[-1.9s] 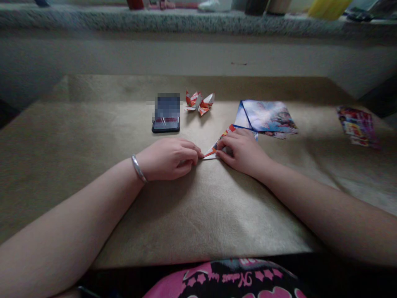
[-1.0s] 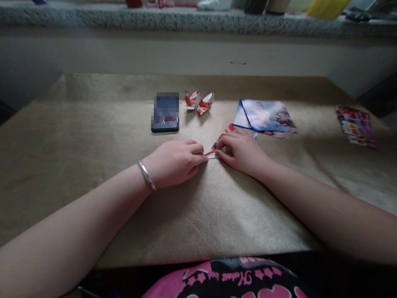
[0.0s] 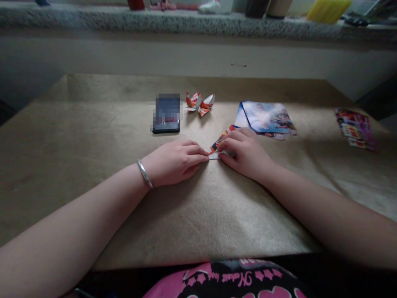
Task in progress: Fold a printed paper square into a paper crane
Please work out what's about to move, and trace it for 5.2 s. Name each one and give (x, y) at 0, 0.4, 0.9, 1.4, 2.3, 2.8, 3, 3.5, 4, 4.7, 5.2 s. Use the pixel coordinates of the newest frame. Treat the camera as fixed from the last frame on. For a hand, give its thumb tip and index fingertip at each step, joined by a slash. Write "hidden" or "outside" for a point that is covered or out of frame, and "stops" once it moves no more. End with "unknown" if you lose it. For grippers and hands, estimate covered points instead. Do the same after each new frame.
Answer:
left hand: (198, 165)/(210, 161) (199, 165)/(209, 163) (197, 165)/(206, 165) (197, 165)/(208, 165) (191, 165)/(200, 167) (193, 165)/(204, 165) (194, 166)/(205, 164) (191, 165)/(198, 169) stops
right hand: (219, 154)/(219, 153) (220, 160)/(211, 156) (221, 160)/(217, 159) (220, 163)/(210, 163) (220, 168)/(205, 163) (222, 167)/(206, 163) (222, 167)/(206, 163) (223, 168)/(207, 164) (220, 168)/(204, 164) (228, 166)/(210, 163) (233, 165)/(216, 162)

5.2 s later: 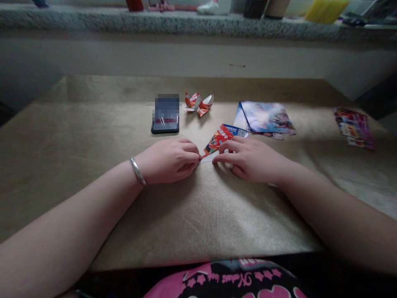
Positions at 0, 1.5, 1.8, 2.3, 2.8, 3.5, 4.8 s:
left hand: (195, 165)/(196, 168) (200, 168)/(211, 160) (201, 167)/(211, 160) (197, 164)/(207, 162) (198, 166)/(209, 161) (197, 163)/(203, 163) (193, 162)/(197, 166)
right hand: (231, 165)/(214, 162) (236, 158)/(219, 159) (238, 157)/(222, 160) (238, 156)/(224, 160) (248, 153)/(231, 159) (250, 153)/(240, 162) (241, 158)/(228, 161)

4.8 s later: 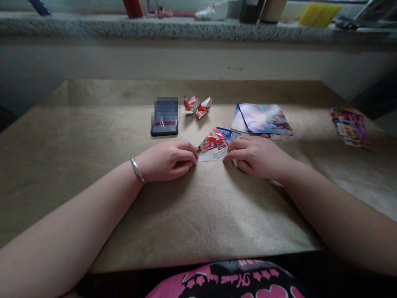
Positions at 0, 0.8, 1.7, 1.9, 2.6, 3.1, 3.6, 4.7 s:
colorful printed paper square: (217, 146) (217, 147) (211, 151) (211, 150) (207, 154) (208, 154) (207, 155) (207, 157)
left hand: (191, 163)/(195, 167) (187, 160)/(195, 165) (199, 165)/(202, 162) (200, 169)/(210, 152) (199, 162)/(199, 154) (199, 163)/(199, 155) (198, 162)/(204, 144) (194, 170)/(207, 150)
right hand: (238, 159)/(225, 162) (243, 154)/(240, 162) (228, 154)/(220, 138) (227, 154)/(218, 141) (227, 153)/(218, 142) (232, 143)/(224, 149) (222, 167)/(215, 162) (222, 170)/(211, 157)

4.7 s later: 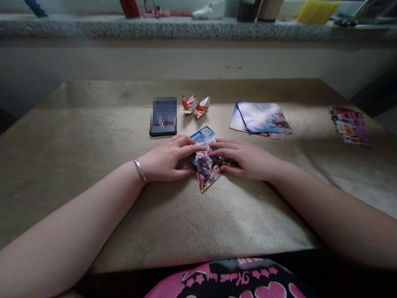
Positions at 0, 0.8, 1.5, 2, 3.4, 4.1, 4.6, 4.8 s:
colorful printed paper square: (206, 156) (207, 155) (207, 150) (208, 144) (210, 142) (206, 148) (206, 151) (207, 153)
left hand: (194, 170)/(206, 149) (182, 159)/(181, 160) (184, 157)/(177, 153) (185, 155)/(178, 158) (181, 152)/(182, 150) (187, 158)/(186, 155) (197, 171)/(201, 159) (198, 177)/(206, 161)
right hand: (221, 169)/(210, 157) (231, 165)/(221, 158) (235, 155)/(234, 157) (235, 152)/(239, 155) (237, 153)/(239, 153) (233, 159)/(231, 160) (230, 160)/(224, 151) (231, 160)/(224, 150)

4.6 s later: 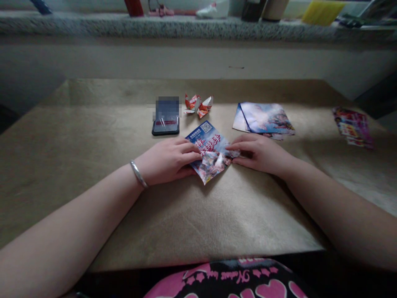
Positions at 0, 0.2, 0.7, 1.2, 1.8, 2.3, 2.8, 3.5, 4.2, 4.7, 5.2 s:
colorful printed paper square: (208, 151) (208, 153) (206, 151) (206, 147) (204, 142) (201, 145) (204, 143) (203, 144) stops
left hand: (198, 171)/(202, 160) (200, 178)/(207, 162) (196, 166)/(195, 166) (198, 169)/(196, 163) (202, 164)/(194, 167) (194, 156)/(184, 165) (194, 152)/(189, 153) (192, 151)/(184, 154) (193, 149)/(187, 150) (191, 148)/(188, 147) (192, 155)/(187, 157)
right hand: (233, 161)/(226, 152) (233, 160)/(226, 150) (228, 166)/(223, 166) (229, 162)/(227, 164) (229, 162)/(227, 165) (224, 161)/(221, 160) (224, 165)/(222, 166) (224, 162)/(218, 162) (223, 159)/(214, 157) stops

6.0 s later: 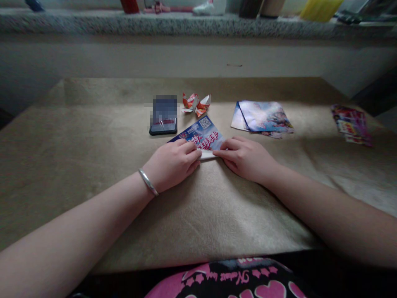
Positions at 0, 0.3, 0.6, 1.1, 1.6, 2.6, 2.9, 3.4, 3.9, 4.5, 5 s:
left hand: (199, 161)/(199, 158) (198, 161)/(198, 157) (198, 160)/(202, 156) (198, 161)/(204, 155) (200, 162)/(208, 156) (195, 162)/(202, 154) (196, 161)/(202, 155) (202, 164)/(208, 156) (204, 169)/(212, 156) stops
right hand: (222, 158)/(213, 156) (222, 158)/(215, 156) (227, 156)/(226, 157) (232, 155)/(229, 157) (228, 156)/(225, 157) (222, 158)/(213, 158) (222, 158)/(215, 159) (241, 141)/(232, 144) (225, 160)/(217, 160) (227, 159)/(221, 160) (239, 155)/(226, 157)

